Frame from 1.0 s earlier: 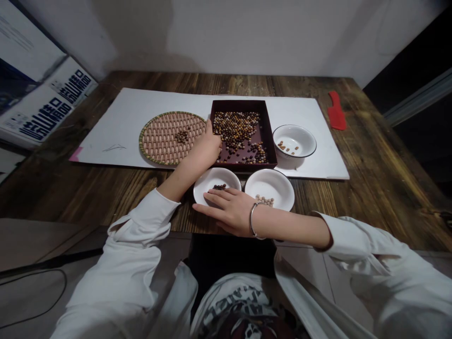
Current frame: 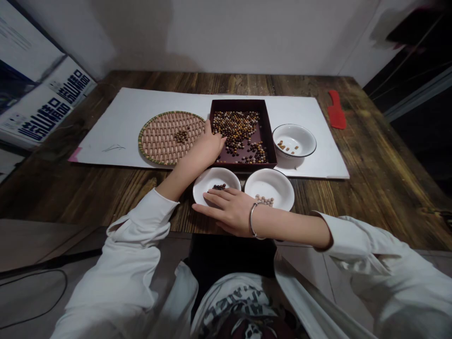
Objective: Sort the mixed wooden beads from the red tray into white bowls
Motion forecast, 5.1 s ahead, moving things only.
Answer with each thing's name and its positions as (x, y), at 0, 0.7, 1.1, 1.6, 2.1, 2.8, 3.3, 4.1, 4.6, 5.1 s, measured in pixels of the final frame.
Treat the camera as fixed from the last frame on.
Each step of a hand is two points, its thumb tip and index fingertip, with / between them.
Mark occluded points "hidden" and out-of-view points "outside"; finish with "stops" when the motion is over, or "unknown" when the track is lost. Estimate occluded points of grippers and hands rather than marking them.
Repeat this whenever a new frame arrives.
left hand: (227, 140)/(225, 141) (237, 150)/(241, 152) (236, 154)/(241, 153) (237, 156)/(239, 154) (238, 156)/(240, 153) (240, 154)/(240, 155) (235, 151)/(240, 150) (233, 149)/(238, 151) (234, 148)/(239, 149) (237, 150)/(239, 148)

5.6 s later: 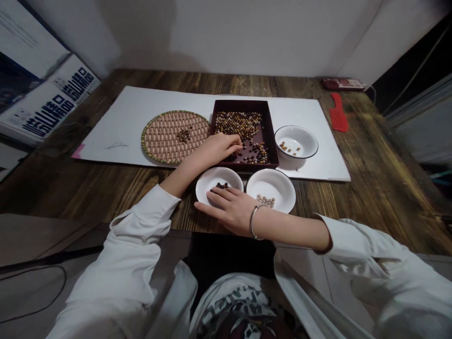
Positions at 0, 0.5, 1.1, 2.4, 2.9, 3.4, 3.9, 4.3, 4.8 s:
left hand: (241, 147)/(241, 149) (237, 143)/(243, 144) (227, 133)/(229, 130) (224, 128)/(219, 121) (221, 130)/(216, 124) (220, 131)/(216, 126) (219, 131)/(216, 125) (220, 135)/(212, 126) (224, 139)/(222, 122)

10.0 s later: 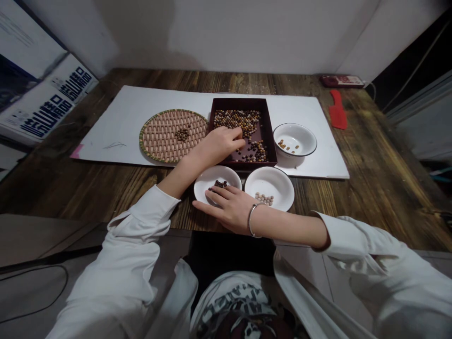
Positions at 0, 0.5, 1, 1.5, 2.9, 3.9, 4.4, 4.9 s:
pale wooden bead: hidden hidden (257, 157) (259, 170) (258, 173) stops
left hand: (237, 144)/(240, 148) (245, 151)/(249, 156) (251, 155)/(257, 160) (257, 170)/(262, 170) (255, 174)/(262, 174) (255, 174)/(262, 175) (254, 173)/(259, 176) (253, 173)/(260, 177)

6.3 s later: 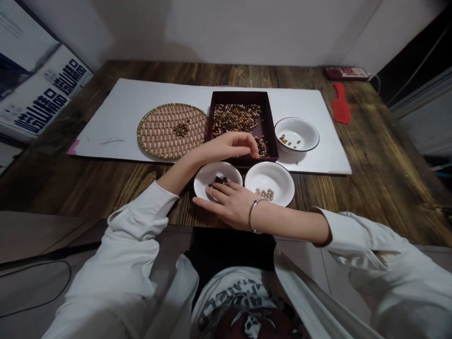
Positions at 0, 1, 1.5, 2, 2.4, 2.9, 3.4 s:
left hand: (252, 153)/(258, 155) (231, 140)/(236, 136) (230, 141)/(235, 137) (231, 144)/(235, 136) (229, 134)/(233, 129) stops
right hand: (217, 212)/(194, 199) (213, 213)/(193, 199) (208, 209)/(194, 180) unknown

